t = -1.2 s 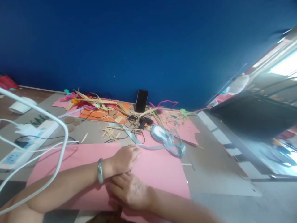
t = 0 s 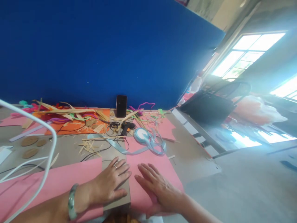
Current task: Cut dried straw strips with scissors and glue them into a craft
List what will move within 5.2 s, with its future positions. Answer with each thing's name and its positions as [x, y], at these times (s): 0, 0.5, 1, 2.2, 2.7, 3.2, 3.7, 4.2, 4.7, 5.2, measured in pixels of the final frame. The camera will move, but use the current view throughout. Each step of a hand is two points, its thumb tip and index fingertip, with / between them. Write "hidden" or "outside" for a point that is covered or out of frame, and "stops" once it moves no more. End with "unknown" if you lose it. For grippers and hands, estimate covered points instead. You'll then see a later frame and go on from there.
thin straw stick: [110, 139] [106, 139] [104, 137] [107, 139] stops
left hand: [126, 193]/[133, 174] [126, 180]/[128, 172] [112, 144]/[110, 145] [105, 140]/[105, 145] [105, 139]/[108, 142] [105, 139]/[104, 146] [103, 141]/[102, 146] [104, 138]/[106, 142] [105, 139]/[105, 143] [119, 173]/[113, 176]
right hand: [147, 211]/[136, 176] [117, 145]/[115, 143] [113, 137]/[114, 134] [112, 143]/[112, 135] [119, 134]/[114, 130] [109, 147]/[111, 134] [110, 148]/[111, 134] [122, 133]/[113, 129] [116, 138]/[113, 130] [110, 142]/[112, 138]

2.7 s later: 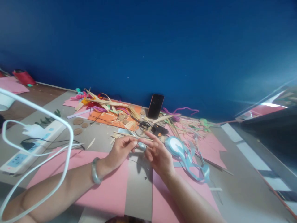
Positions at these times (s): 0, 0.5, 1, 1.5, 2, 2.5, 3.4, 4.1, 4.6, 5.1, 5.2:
thin straw stick: [136, 139] [137, 139] [136, 139] [136, 138] [137, 139] [134, 136] [143, 136] [146, 124] hidden hidden hidden
left hand: [137, 141]/[138, 145] [136, 141]/[134, 147] [134, 142]/[133, 147] [136, 140]/[137, 144] [136, 141]/[135, 145] [145, 184]/[138, 184] [145, 178]/[141, 174] [143, 170]/[140, 174] [144, 169]/[141, 174] [144, 167]/[142, 173] [144, 165]/[143, 169]
right hand: [153, 141]/[147, 133] [142, 153]/[144, 138] [143, 154]/[144, 138] [157, 140]/[147, 132] [150, 145]/[146, 133] [140, 145]/[142, 141] [151, 138]/[149, 137] [158, 133]/[158, 136] [154, 138]/[153, 141] unknown

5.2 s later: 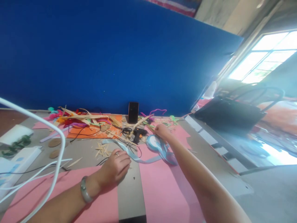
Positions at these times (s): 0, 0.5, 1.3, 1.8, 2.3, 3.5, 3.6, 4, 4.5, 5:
pale green dried husk: [152, 128] [137, 132] [132, 140] [131, 145] [129, 145] [127, 151] [126, 152] [118, 142] [113, 137] [115, 139]
black glue gun: [140, 133] [140, 133] [140, 133] [140, 133] [140, 133] [140, 133] [140, 133] [140, 133] [136, 133] [132, 136]
left hand: [129, 165]/[129, 170] [124, 151]/[126, 147] [127, 152]/[123, 155] [127, 153]/[123, 149] [125, 150]/[120, 153] [127, 157]/[124, 156] [127, 157]/[126, 157] [122, 145]/[120, 148] [117, 140]/[115, 142] [119, 142]/[116, 144]
right hand: [155, 131]/[157, 134] [136, 132]/[138, 136] [128, 146]/[131, 144] [129, 146]/[132, 145] [131, 143]/[132, 144] [128, 145]/[132, 150] [126, 147]/[130, 151] [131, 142]/[132, 145] [141, 134]/[141, 136] [139, 133]/[138, 135]

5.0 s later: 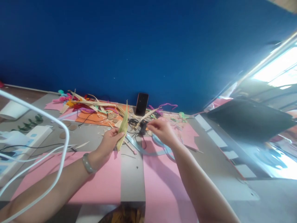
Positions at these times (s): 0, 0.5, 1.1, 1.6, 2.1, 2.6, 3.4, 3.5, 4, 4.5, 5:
pale green dried husk: [123, 128] [126, 128] [125, 127] [127, 129] [128, 132] [127, 131] [128, 134] [128, 134] [128, 134] [127, 136] [126, 139]
black-handled scissors: [133, 123] [139, 121] [146, 119] [142, 142] [137, 141] [137, 141] [138, 142] stops
left hand: [126, 132]/[123, 133] [127, 133]/[125, 134] [126, 131]/[124, 133] [128, 134]/[126, 136] [129, 136]/[127, 137] [128, 136]/[126, 137] [130, 137]/[128, 138] [130, 138]/[128, 138] [130, 139]/[128, 140] [130, 139]/[127, 141] [131, 140]/[127, 142]
right hand: [148, 125]/[147, 127] [134, 122]/[135, 122] [152, 123]/[154, 124] [143, 147]/[152, 148] [141, 146]/[147, 149] [139, 146]/[147, 149] [140, 147]/[147, 149] [139, 148]/[147, 150] [140, 147]/[148, 149] [141, 148]/[148, 148] [142, 151]/[151, 148]

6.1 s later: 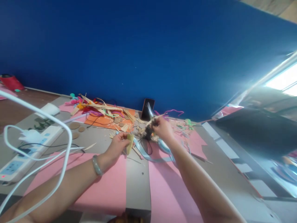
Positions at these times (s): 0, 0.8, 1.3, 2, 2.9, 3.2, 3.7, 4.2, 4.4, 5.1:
pale green dried husk: [130, 144] [137, 151] [140, 148] [134, 140] [128, 135] [122, 129] [124, 130] stops
black-handled scissors: [152, 118] [142, 147] [152, 140] [150, 139] [143, 145] [139, 147] stops
left hand: [131, 142]/[131, 138] [135, 144]/[134, 135] [141, 151]/[136, 151] [137, 142]/[136, 143] [135, 140]/[133, 140] [128, 132]/[126, 132] [130, 134]/[128, 134] [131, 135]/[129, 135] stops
right hand: [152, 127]/[154, 125] [138, 153]/[145, 148] [141, 146]/[148, 143] [141, 143]/[146, 142] [137, 148]/[144, 145] [138, 155]/[145, 150] [136, 156]/[145, 152] [137, 157]/[145, 152] [136, 157]/[144, 152] [139, 153]/[149, 150]

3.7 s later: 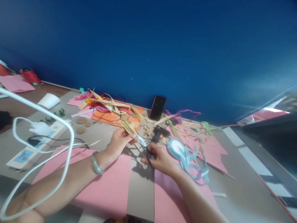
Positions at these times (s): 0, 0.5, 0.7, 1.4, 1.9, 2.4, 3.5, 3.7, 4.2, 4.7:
pale green dried husk: [130, 129] [130, 130] [131, 131] [130, 131] [131, 132] [132, 134] [135, 139] [135, 140] [137, 142] [138, 143]
left hand: [137, 134]/[134, 134] [137, 136]/[135, 136] [137, 137]/[136, 136] [138, 138]/[137, 137] [138, 137]/[137, 138] [138, 138]/[139, 141] [140, 140]/[140, 143] [140, 140]/[139, 144] [141, 141]/[140, 146] [141, 142]/[139, 149]
right hand: [141, 159]/[152, 155] [143, 161]/[152, 156] [142, 161]/[151, 156] [145, 156]/[157, 154] [146, 155]/[158, 155] [144, 156]/[157, 155] [146, 154]/[157, 154] [151, 154]/[157, 155] [148, 154]/[155, 155] [148, 153]/[155, 155]

